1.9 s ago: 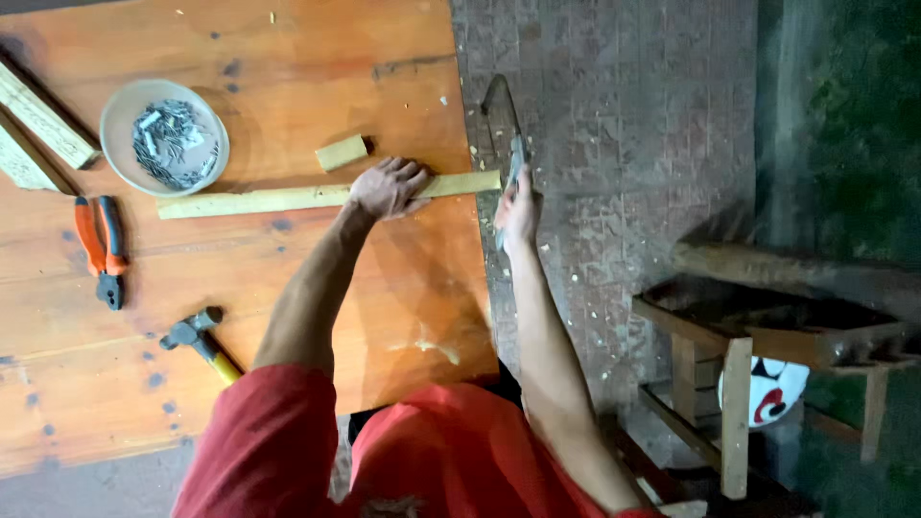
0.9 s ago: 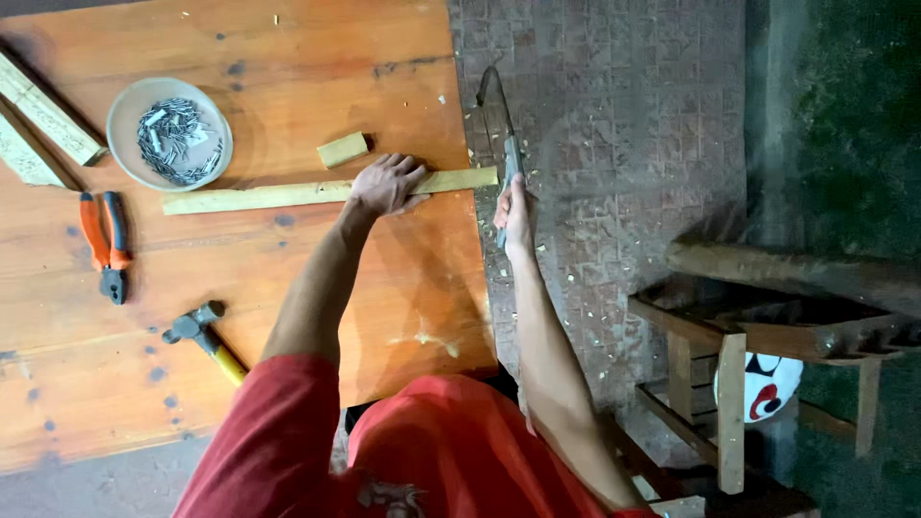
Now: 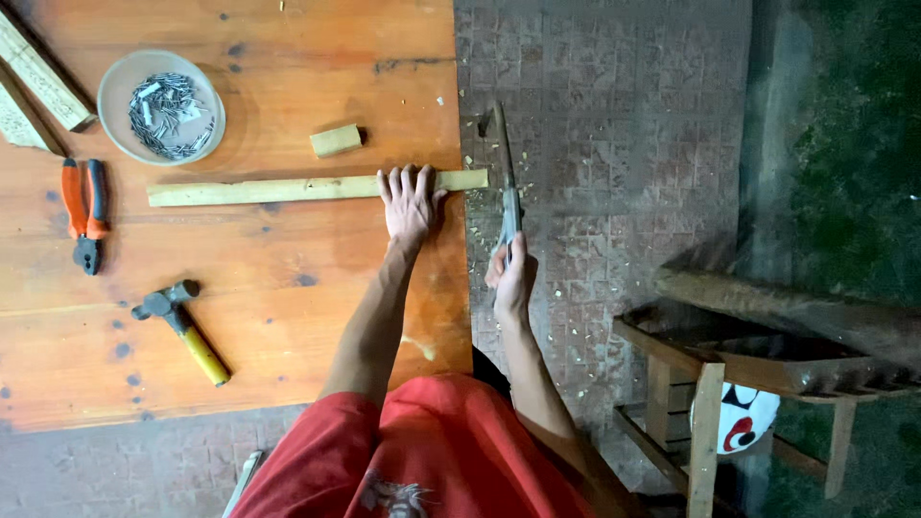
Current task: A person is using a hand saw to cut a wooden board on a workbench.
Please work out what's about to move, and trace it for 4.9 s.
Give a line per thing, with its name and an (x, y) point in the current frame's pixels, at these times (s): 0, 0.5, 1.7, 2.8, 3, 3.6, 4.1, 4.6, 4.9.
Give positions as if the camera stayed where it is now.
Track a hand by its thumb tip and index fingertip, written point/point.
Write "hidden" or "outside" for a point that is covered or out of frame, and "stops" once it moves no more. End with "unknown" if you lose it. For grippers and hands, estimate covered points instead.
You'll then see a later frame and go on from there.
hacksaw with gray handle: (511, 197) (509, 183) (513, 214) (512, 197) (509, 152) (513, 150) (510, 173) (513, 211) (503, 145)
left hand: (446, 190)/(429, 166) (434, 182)/(422, 169) (393, 167)/(380, 169) stops
right hand: (525, 227)/(500, 266) (519, 210)/(496, 250) (523, 256)/(501, 291) (525, 228)/(503, 264) (516, 177)/(495, 214) (524, 181)/(498, 214) (519, 199)/(505, 227) (528, 244)/(501, 278) (519, 180)/(497, 215)

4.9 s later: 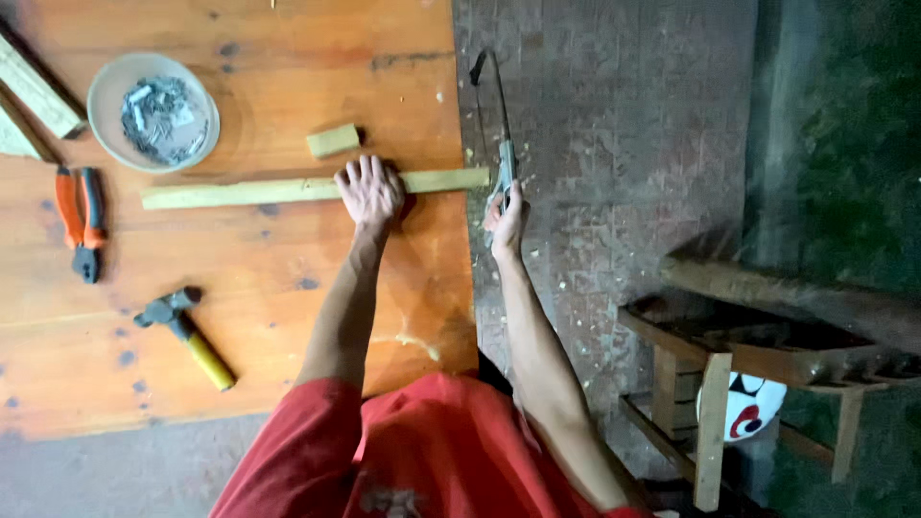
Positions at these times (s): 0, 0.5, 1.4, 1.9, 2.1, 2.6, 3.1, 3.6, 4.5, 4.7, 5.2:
hacksaw with gray handle: (507, 150) (512, 166) (513, 190) (518, 159) (518, 201) (506, 186) (553, 204) (549, 240) (549, 263) stops
long narrow wooden board: (315, 189) (319, 190) (319, 190) (320, 189) (317, 186) (320, 197) (322, 188) (322, 197) stops
left hand: (393, 176)/(384, 174) (393, 173)/(384, 174) (392, 169)/(384, 170) (395, 174)/(385, 175) (393, 172)/(384, 172) (395, 170)/(384, 160) (396, 171)/(386, 171) (399, 205)/(388, 182) (408, 211)/(399, 192) (407, 212)/(398, 184) (382, 218)/(370, 194)
right hand: (523, 185)/(501, 221) (522, 205)/(500, 231) (521, 226)/(501, 254) (532, 198)/(505, 229) (533, 236)/(509, 270) (522, 201)/(515, 216) (569, 242)/(542, 274) (567, 276)/(541, 308) (569, 301)/(541, 335) (568, 302)/(540, 337) (567, 308)/(540, 344)

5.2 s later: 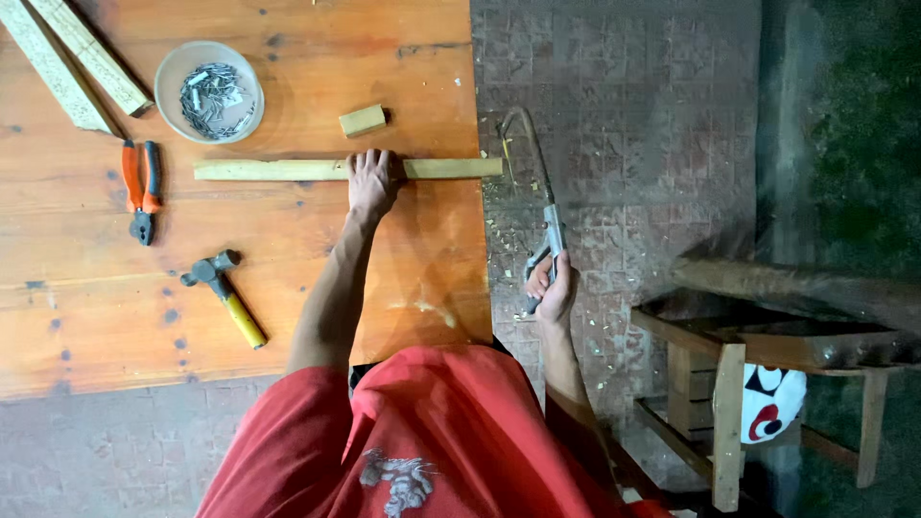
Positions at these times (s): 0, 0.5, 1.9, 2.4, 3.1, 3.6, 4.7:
hacksaw with gray handle: (551, 211) (574, 207) (528, 206) (525, 191) (518, 180) (516, 170) (519, 170)
long narrow wooden board: (345, 170) (382, 175) (369, 185) (366, 187) (336, 168) (337, 167) (337, 152)
left hand: (400, 185)/(389, 160) (415, 157)/(405, 155) (350, 175)/(316, 187) (440, 209)/(444, 178) (435, 175)/(431, 148) (445, 166)/(428, 151) (432, 148)/(421, 135)
right hand: (570, 251)/(546, 286) (588, 259)/(559, 291) (547, 249)/(522, 284) (544, 231)/(517, 265) (537, 218)/(513, 253) stops

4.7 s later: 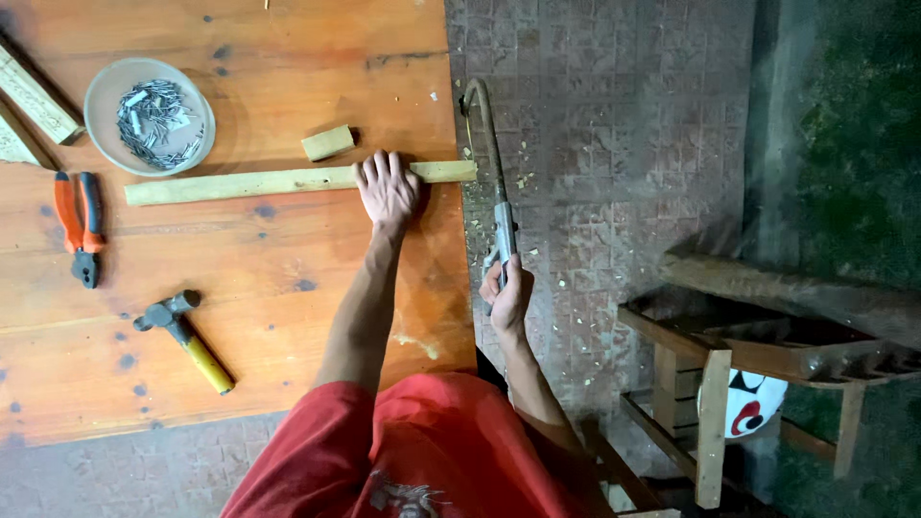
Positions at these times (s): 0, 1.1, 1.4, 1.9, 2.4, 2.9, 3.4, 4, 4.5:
hacksaw with gray handle: (502, 207) (486, 134) (498, 157) (497, 126) (495, 172) (507, 199) (502, 137) (495, 124) (499, 199)
right hand: (518, 254)/(494, 292) (500, 159)/(479, 203) (515, 196)/(488, 237) (516, 158)/(489, 194) (511, 208)/(483, 240) (523, 236)/(496, 275) (517, 170)/(489, 209) (517, 153)/(488, 189) (477, 247)/(480, 266)

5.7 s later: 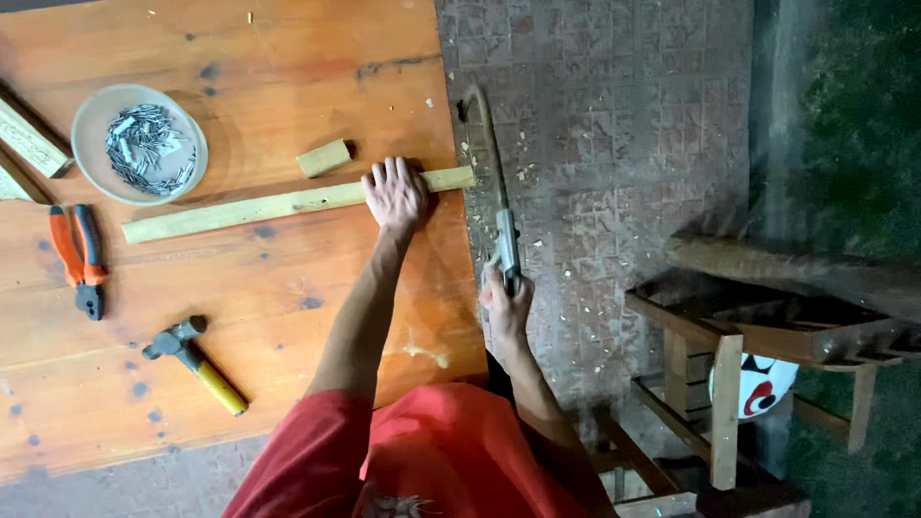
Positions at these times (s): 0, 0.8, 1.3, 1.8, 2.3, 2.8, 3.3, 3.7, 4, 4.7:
hacksaw with gray handle: (505, 214) (492, 149) (516, 192) (519, 202) (563, 208) (532, 215) (528, 210) (528, 208) (523, 206) (514, 203)
right hand: (487, 259)/(488, 294) (475, 194)/(481, 216) (491, 238)/(494, 271) (499, 248)/(501, 278) (539, 270)/(539, 304) (513, 274)/(518, 309) (513, 270)/(522, 302) (510, 268)/(519, 299) (505, 265)/(512, 295) (493, 260)/(498, 288)

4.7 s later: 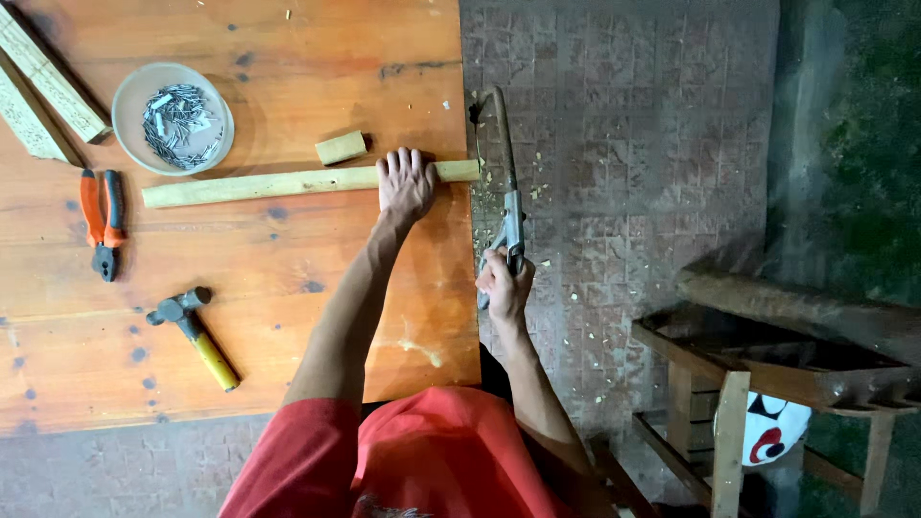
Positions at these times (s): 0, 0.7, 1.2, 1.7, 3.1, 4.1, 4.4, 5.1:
hacksaw with gray handle: (512, 197) (508, 158) (514, 191) (502, 166) (502, 133) (525, 191) (516, 183) (500, 191)
right hand: (487, 252)/(490, 280) (484, 208)/(487, 232) (489, 241)/(486, 271) (480, 218)/(479, 242) (479, 185)/(481, 216) (505, 241)/(508, 267) (498, 237)/(501, 266) (485, 250)/(487, 278)

